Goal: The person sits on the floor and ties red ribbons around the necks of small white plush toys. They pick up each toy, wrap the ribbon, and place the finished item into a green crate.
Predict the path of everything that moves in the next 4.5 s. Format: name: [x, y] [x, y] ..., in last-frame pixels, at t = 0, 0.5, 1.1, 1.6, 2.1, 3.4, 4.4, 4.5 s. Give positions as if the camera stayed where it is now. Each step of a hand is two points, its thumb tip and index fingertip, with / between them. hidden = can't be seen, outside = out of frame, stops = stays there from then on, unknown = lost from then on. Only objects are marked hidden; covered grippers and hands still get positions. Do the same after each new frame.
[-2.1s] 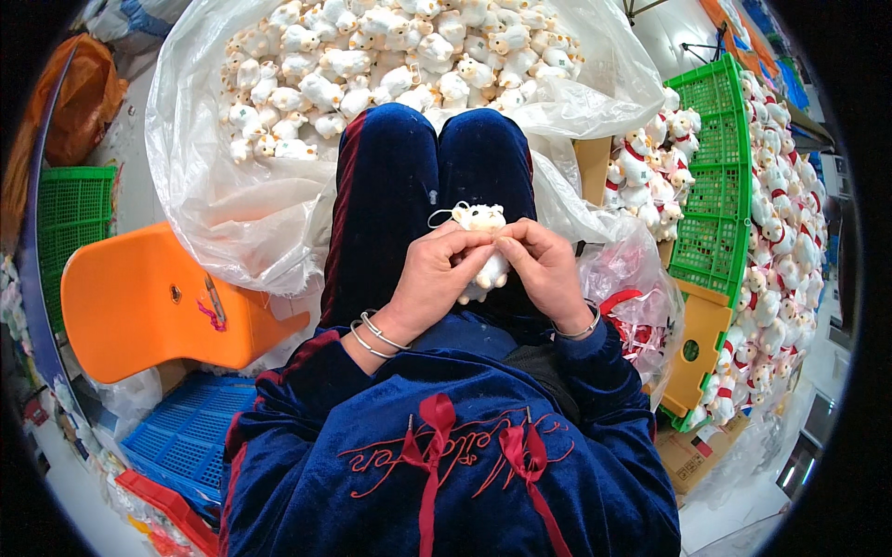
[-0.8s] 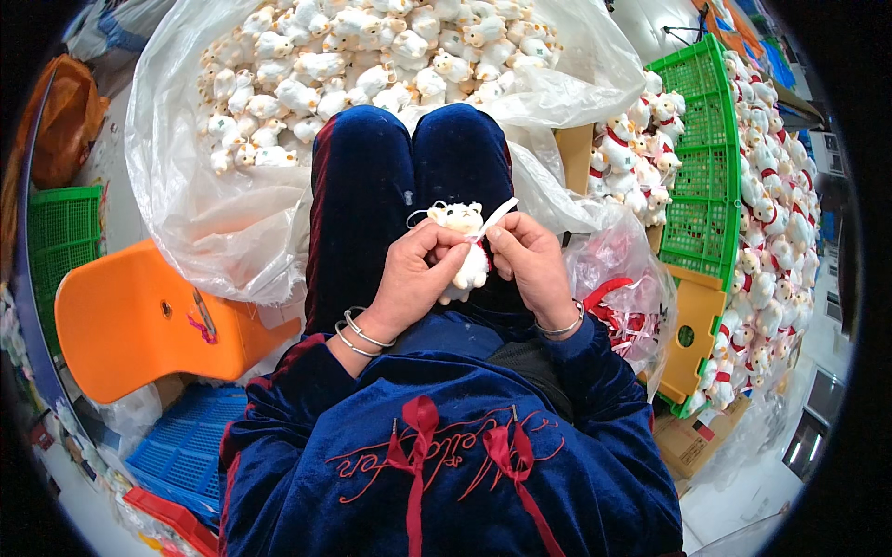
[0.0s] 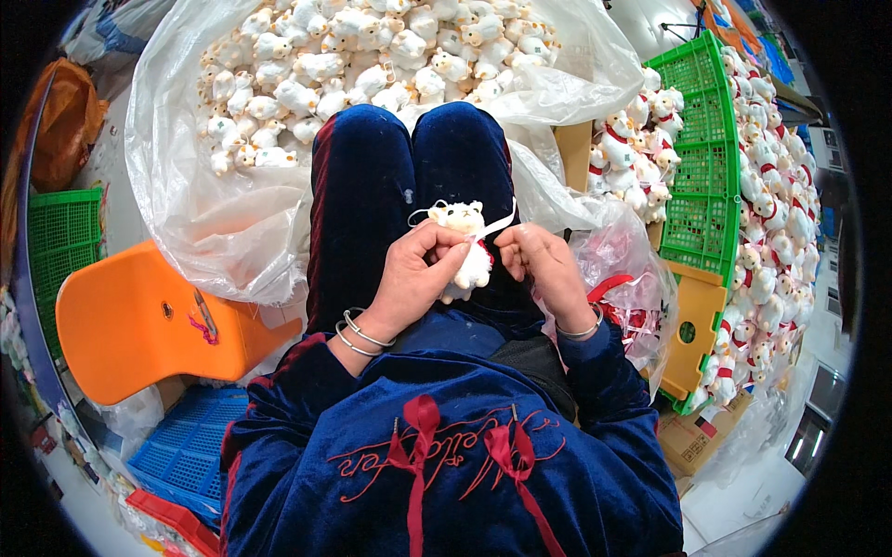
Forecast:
pale pink ribbon: [486, 231] [484, 235] [472, 255] [474, 261] [479, 250] [474, 260] [475, 253] [476, 253]
left hand: [464, 251]/[465, 247] [467, 262]/[469, 255] [464, 255]/[462, 254] [464, 256]/[464, 250] [462, 261]/[461, 254] [461, 285]/[466, 274] [460, 271]/[465, 257] [461, 271]/[470, 255]
right hand: [513, 231]/[498, 247] [482, 236]/[479, 245] [485, 275]/[481, 263] [483, 266]/[486, 262] [493, 245]/[489, 236] [487, 259]/[490, 258] [487, 250]/[490, 246] [488, 249]/[491, 243]

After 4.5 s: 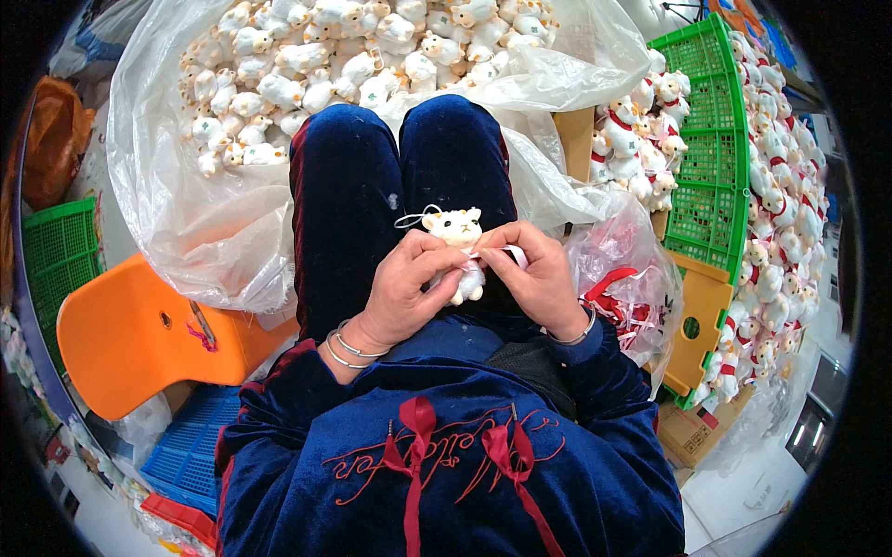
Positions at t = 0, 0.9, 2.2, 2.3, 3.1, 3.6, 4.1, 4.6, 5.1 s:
left hand: [455, 276]/[465, 261] [454, 275]/[458, 264] [454, 275]/[456, 264] [453, 275]/[456, 264] [453, 265]/[455, 254] [464, 268]/[464, 257] [468, 263]/[470, 254] [469, 270]/[466, 262] [473, 259]/[465, 252]
right hand: [483, 253]/[487, 246] [485, 261]/[478, 249] [481, 238]/[479, 263] [481, 239]/[479, 263] [478, 269]/[460, 246] [478, 247]/[478, 247] [477, 243]/[477, 241] [474, 242]/[478, 237] [482, 237]/[489, 233]

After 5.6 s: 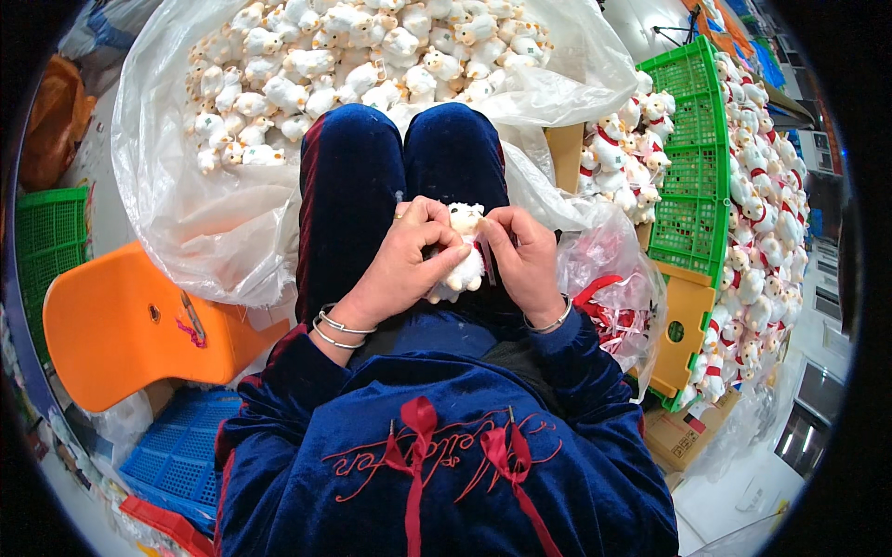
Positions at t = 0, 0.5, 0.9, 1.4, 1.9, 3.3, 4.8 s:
pale pink ribbon: [482, 246] [464, 243] [466, 246] [476, 252] [486, 258] [485, 254] [477, 256]
right hand: [484, 224]/[486, 226] [468, 240]/[471, 234] [470, 234]/[474, 228] [475, 228]/[478, 225] [474, 232]/[479, 230] [484, 256]/[487, 248] [483, 265]/[486, 258]

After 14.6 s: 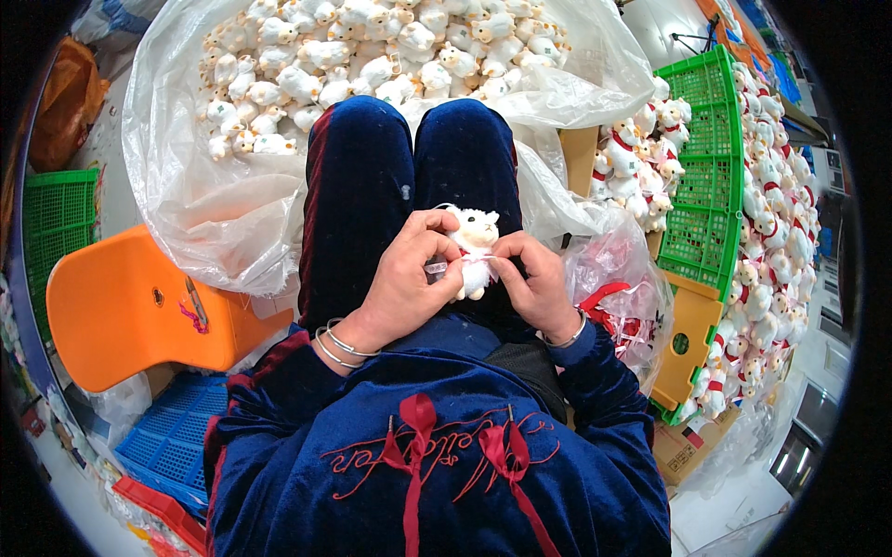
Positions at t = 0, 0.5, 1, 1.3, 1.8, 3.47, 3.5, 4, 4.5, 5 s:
pale pink ribbon: [475, 258] [476, 256] [483, 258] [483, 256] [479, 255] [478, 267] [478, 267] [487, 272] [487, 284] [478, 269]
left hand: [458, 268]/[452, 261] [461, 261]/[452, 258] [462, 265]/[453, 260] [463, 264]/[454, 261] [465, 264]/[456, 264] [463, 261]/[452, 260] [463, 261]/[452, 259] [470, 274]/[459, 273] [475, 288]/[464, 282] [463, 272]/[457, 266]
right hand: [489, 265]/[495, 260] [482, 271]/[488, 254] [512, 258]/[506, 247] [512, 255]/[510, 241] [497, 255]/[499, 254] [486, 297]/[489, 285] [481, 303]/[483, 290] [531, 268]/[524, 274] [499, 280]/[492, 283] [493, 260]/[492, 266]

